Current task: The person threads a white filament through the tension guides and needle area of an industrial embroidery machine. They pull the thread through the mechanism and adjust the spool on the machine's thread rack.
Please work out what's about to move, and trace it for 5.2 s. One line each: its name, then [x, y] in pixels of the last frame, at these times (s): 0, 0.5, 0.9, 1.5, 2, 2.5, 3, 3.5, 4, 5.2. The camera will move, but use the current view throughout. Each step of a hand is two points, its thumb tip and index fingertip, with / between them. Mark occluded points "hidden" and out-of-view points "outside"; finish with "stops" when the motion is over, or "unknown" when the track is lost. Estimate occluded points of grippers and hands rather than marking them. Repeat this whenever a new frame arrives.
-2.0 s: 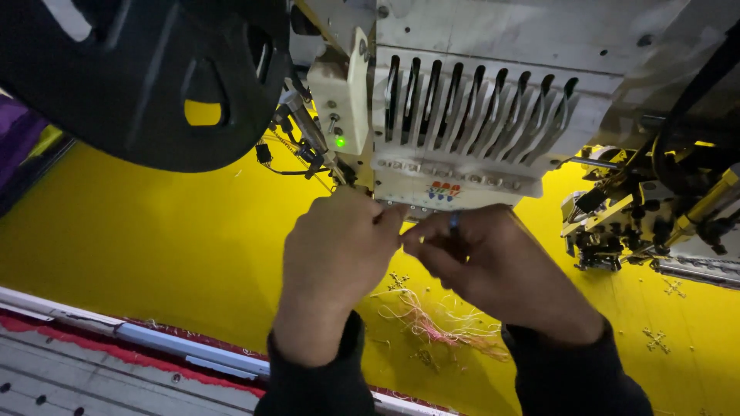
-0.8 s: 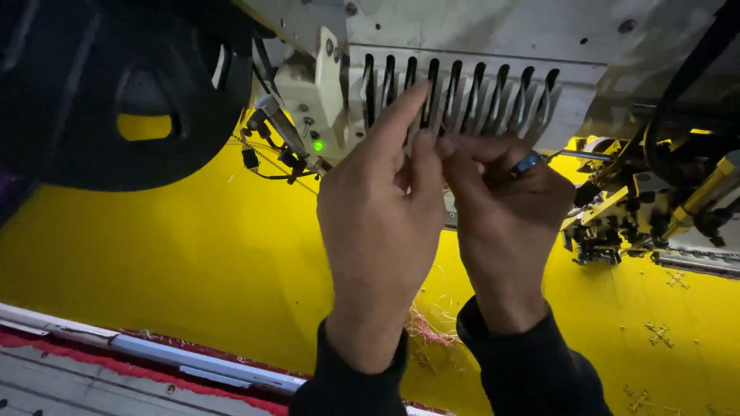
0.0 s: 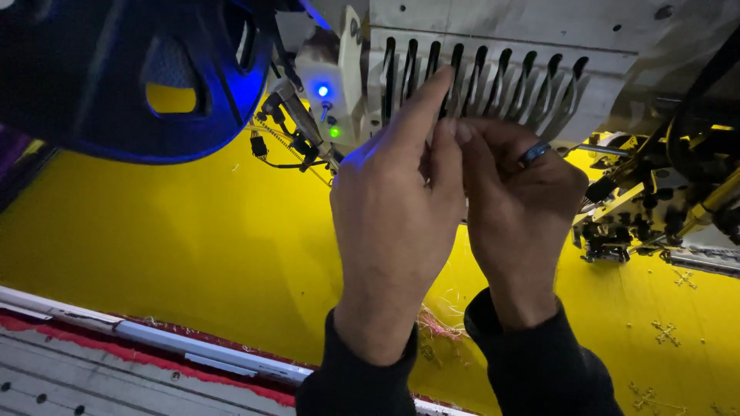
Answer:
white embroidery thread: [454, 121] [455, 119] [446, 126] [442, 140] [457, 133] [464, 108] [471, 107] [455, 110] [454, 127] hidden
left hand: [448, 130]/[448, 76] [448, 127]/[450, 81] [433, 122]/[439, 107] [435, 133]/[437, 146] [446, 126]/[451, 129] [416, 108]/[422, 107] [444, 129]/[447, 79] [450, 124]/[446, 85] [444, 134]/[436, 129] [271, 210]/[300, 259]
right hand: [457, 129]/[451, 123] [462, 128]/[450, 129] [462, 132]/[454, 136] [443, 145]/[443, 147] [451, 150]/[456, 151] [484, 127]/[482, 140] [488, 124]/[483, 129] [454, 128]/[455, 119] [460, 135]/[464, 125] [406, 255]/[395, 235]

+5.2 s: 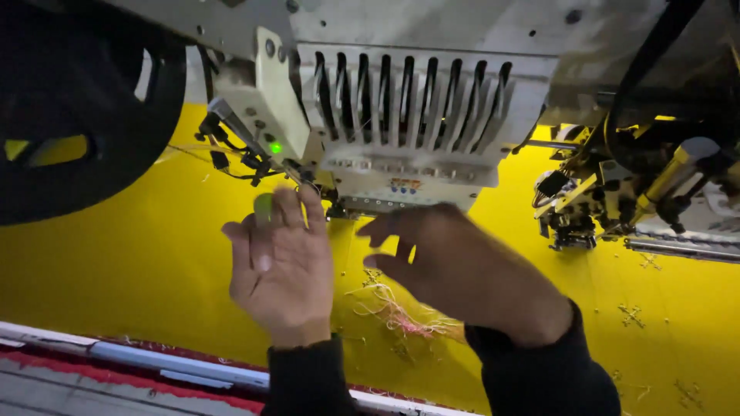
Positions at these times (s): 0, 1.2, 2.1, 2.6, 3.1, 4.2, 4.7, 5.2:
white embroidery thread: hidden [381, 211] [380, 219] [392, 180] [389, 176] [389, 178] [391, 236] [394, 240]
left hand: [229, 226]/[262, 273] [375, 214]/[380, 205] [374, 225]/[374, 235] [364, 185]/[381, 193] [379, 179]/[372, 215] [379, 180]/[386, 184] [388, 256]/[389, 258] [391, 231]/[398, 238]
right hand: [370, 260]/[361, 239] [398, 207]/[388, 204] [383, 226]/[384, 228] [402, 178]/[404, 177] [400, 173]/[406, 170] [395, 179]/[400, 180] [411, 218]/[400, 202] [388, 258]/[382, 252]

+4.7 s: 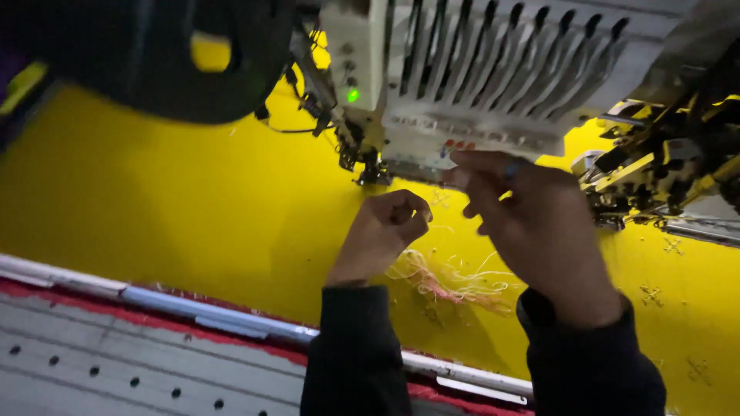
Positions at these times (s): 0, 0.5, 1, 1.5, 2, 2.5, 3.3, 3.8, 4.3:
white embroidery thread: [437, 199] [438, 204] [435, 230] [442, 217] [446, 191] [441, 179] [435, 169] [436, 173] [427, 202]
left hand: [426, 221]/[427, 224] [439, 194]/[442, 202] [439, 222]/[432, 251] [441, 211]/[435, 221] [435, 200]/[431, 195] [421, 190]/[419, 198] [420, 181]/[426, 181] [426, 175]/[430, 180] [420, 199]/[414, 201]
right hand: [471, 179]/[457, 163] [429, 222]/[422, 216] [446, 233]/[456, 240] [451, 222]/[450, 220] [460, 190]/[451, 185] [465, 170]/[460, 166] [459, 167]/[451, 159] [455, 172]/[446, 161] [426, 211]/[435, 216]

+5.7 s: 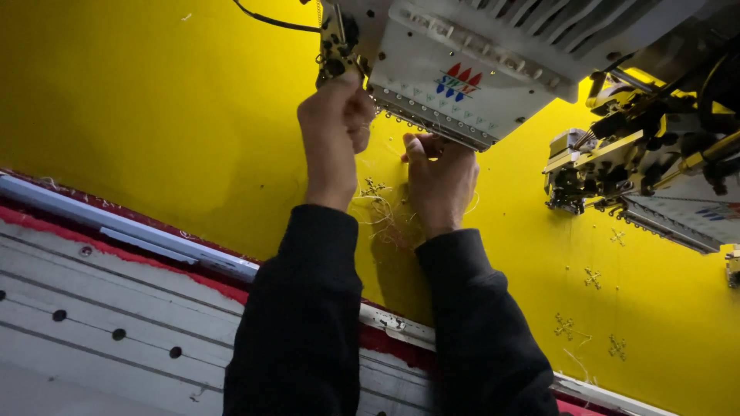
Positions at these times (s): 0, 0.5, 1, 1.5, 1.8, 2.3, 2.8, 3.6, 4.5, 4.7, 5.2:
white embroidery thread: [388, 125] [409, 137] [411, 138] [411, 138] [411, 137] [412, 134] [410, 135] [417, 143] [387, 147] [388, 152] [414, 133]
left hand: [355, 79]/[368, 116] [403, 128]/[405, 129] [401, 134]/[401, 125] [405, 131]/[400, 123] [404, 131]/[401, 125] [402, 131]/[397, 123] [403, 140]/[409, 128] [413, 133]/[400, 131] [297, 94]/[307, 102] [372, 138]/[375, 139] [409, 123]/[428, 118]
right hand: [412, 134]/[418, 135] [414, 142]/[413, 139] [413, 144]/[414, 141] [413, 144]/[416, 141] [412, 142]/[415, 139] [414, 136]/[416, 136] [412, 137]/[418, 136] [416, 151]/[424, 135] [411, 148]/[411, 144] stops

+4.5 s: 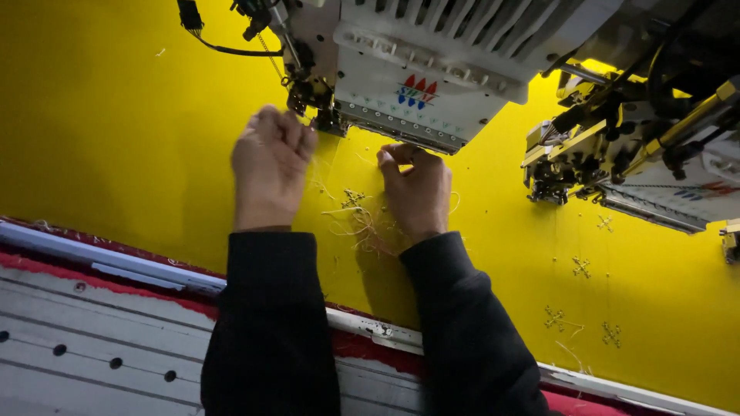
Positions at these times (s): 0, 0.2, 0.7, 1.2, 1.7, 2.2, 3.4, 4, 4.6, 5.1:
white embroidery thread: [361, 155] [364, 159] [385, 140] [358, 137] hidden hidden hidden hidden hidden hidden
tangle of pink and white thread scraps: [368, 231] [368, 231] [368, 231] [368, 231] [368, 252] outside outside outside outside [3, 121]
white embroidery thread: hidden hidden hidden hidden hidden hidden hidden hidden [362, 113] [375, 92]
left hand: [267, 114]/[276, 121] [347, 148]/[351, 148] [374, 132]/[393, 125] [347, 135]/[355, 146] [333, 130]/[322, 140] outside [11, 112]/outside [83, 194]/[104, 141] [77, 188]/[102, 140] [357, 172]/[386, 107]
right hand: [385, 153]/[386, 150] [383, 155]/[385, 152] [387, 154]/[385, 149] [375, 161]/[372, 151] [371, 256]/[361, 206] [45, 259]/[54, 190] outside [175, 236]/[182, 214] [357, 123]/[365, 109] [382, 85]/[376, 69]

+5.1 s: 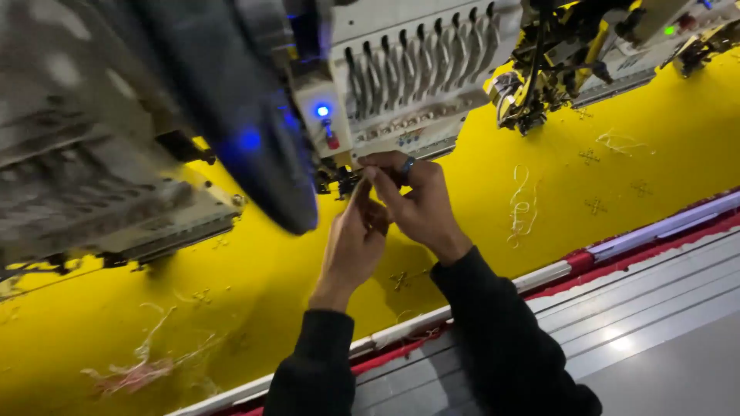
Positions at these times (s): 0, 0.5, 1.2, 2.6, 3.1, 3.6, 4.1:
white embroidery thread: [364, 170] [370, 183] [353, 209] [368, 176] stops
left hand: [384, 222]/[373, 169] [345, 201]/[368, 225] [344, 192]/[350, 222] [355, 183]/[362, 182] [361, 183]/[355, 197] [362, 179]/[358, 192] [362, 181]/[367, 185]
right hand: [371, 169]/[361, 162] [382, 172]/[370, 163] [362, 209]/[378, 224] [386, 176]/[380, 163] stops

